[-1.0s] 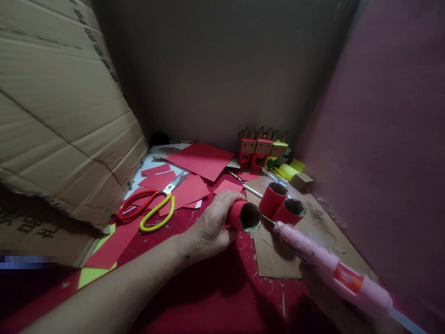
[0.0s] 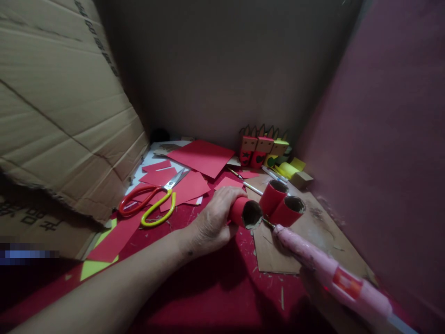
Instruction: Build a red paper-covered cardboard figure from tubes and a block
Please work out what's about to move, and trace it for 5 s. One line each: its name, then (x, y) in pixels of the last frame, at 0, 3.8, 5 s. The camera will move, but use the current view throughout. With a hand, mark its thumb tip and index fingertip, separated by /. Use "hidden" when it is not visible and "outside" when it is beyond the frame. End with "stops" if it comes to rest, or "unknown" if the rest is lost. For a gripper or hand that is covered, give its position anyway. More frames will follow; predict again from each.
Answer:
pink hot glue gun: (332, 273) (320, 287) (323, 289)
right hand: (299, 253)/(281, 231) (293, 288)/(275, 252) (298, 297)/(287, 265)

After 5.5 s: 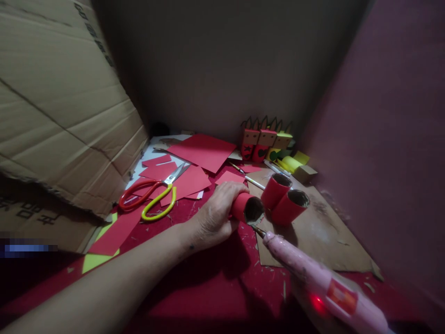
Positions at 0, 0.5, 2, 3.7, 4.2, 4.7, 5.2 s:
pink hot glue gun: (324, 284) (323, 282) (320, 276) (320, 281) (320, 278) (320, 269) (319, 265)
right hand: (294, 287)/(280, 252) (292, 287)/(277, 251) (286, 277)/(275, 246) (287, 283)/(275, 252) (287, 277)/(276, 245) (282, 258)/(270, 231) (283, 261)/(275, 226)

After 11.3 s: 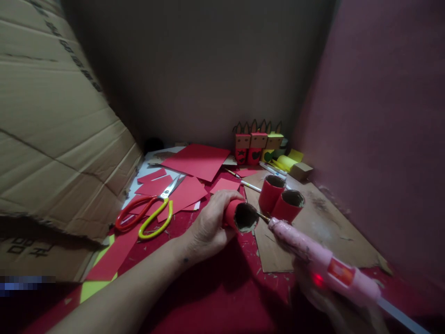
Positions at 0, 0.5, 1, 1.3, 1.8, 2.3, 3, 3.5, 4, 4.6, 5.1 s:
red paper-covered tube: (241, 215) (239, 214) (238, 208) (221, 190) (203, 176) (191, 171) (193, 174) (211, 188) (214, 201) (203, 203) (212, 211)
pink hot glue gun: hidden hidden (351, 233) (326, 218) (338, 228) stops
cardboard block with red top: (226, 186) (226, 186) (226, 186) (226, 186) (226, 186) (226, 186) (225, 178) (238, 154) (224, 156) (245, 148) (245, 160)
red paper-covered tube: (288, 207) (288, 207) (288, 207) (288, 207) (241, 203) (243, 205) (249, 221) stops
left hand: (239, 224)/(246, 202) (239, 223)/(245, 200) (237, 218)/(243, 198) (228, 199)/(225, 181) (213, 191)/(206, 171) (206, 183)/(194, 168) (208, 186)/(198, 169) (216, 212)/(219, 187) (223, 208)/(229, 193) (204, 206)/(214, 185) (208, 225)/(224, 197)

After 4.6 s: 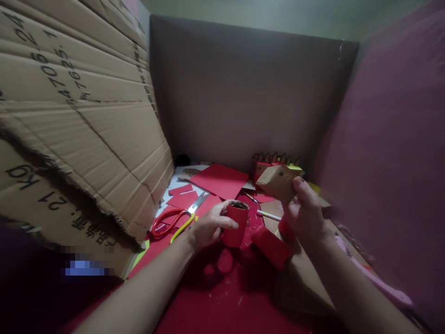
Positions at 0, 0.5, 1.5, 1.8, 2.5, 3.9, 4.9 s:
red paper-covered tube: (235, 224) (240, 232) stops
cardboard block with red top: (277, 183) (276, 192) (262, 203) (260, 206) (248, 216) stops
left hand: (237, 227)/(244, 209) (237, 245)/(251, 221) (250, 256)/(245, 218) (258, 251)/(243, 222) (256, 251)/(247, 216) (256, 250)/(250, 216) (258, 237)/(251, 216)
right hand: (297, 177)/(291, 173) (292, 187)/(288, 181) (274, 202)/(273, 188) (267, 208)/(268, 191) (256, 219)/(257, 198) (260, 220)/(258, 197) (260, 221)/(258, 197)

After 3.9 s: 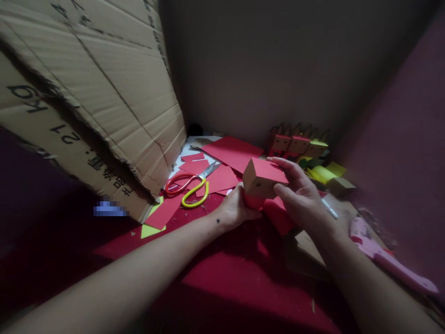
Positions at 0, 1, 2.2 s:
left hand: (264, 216)/(262, 185) (268, 204)/(263, 184) (264, 207)/(252, 166)

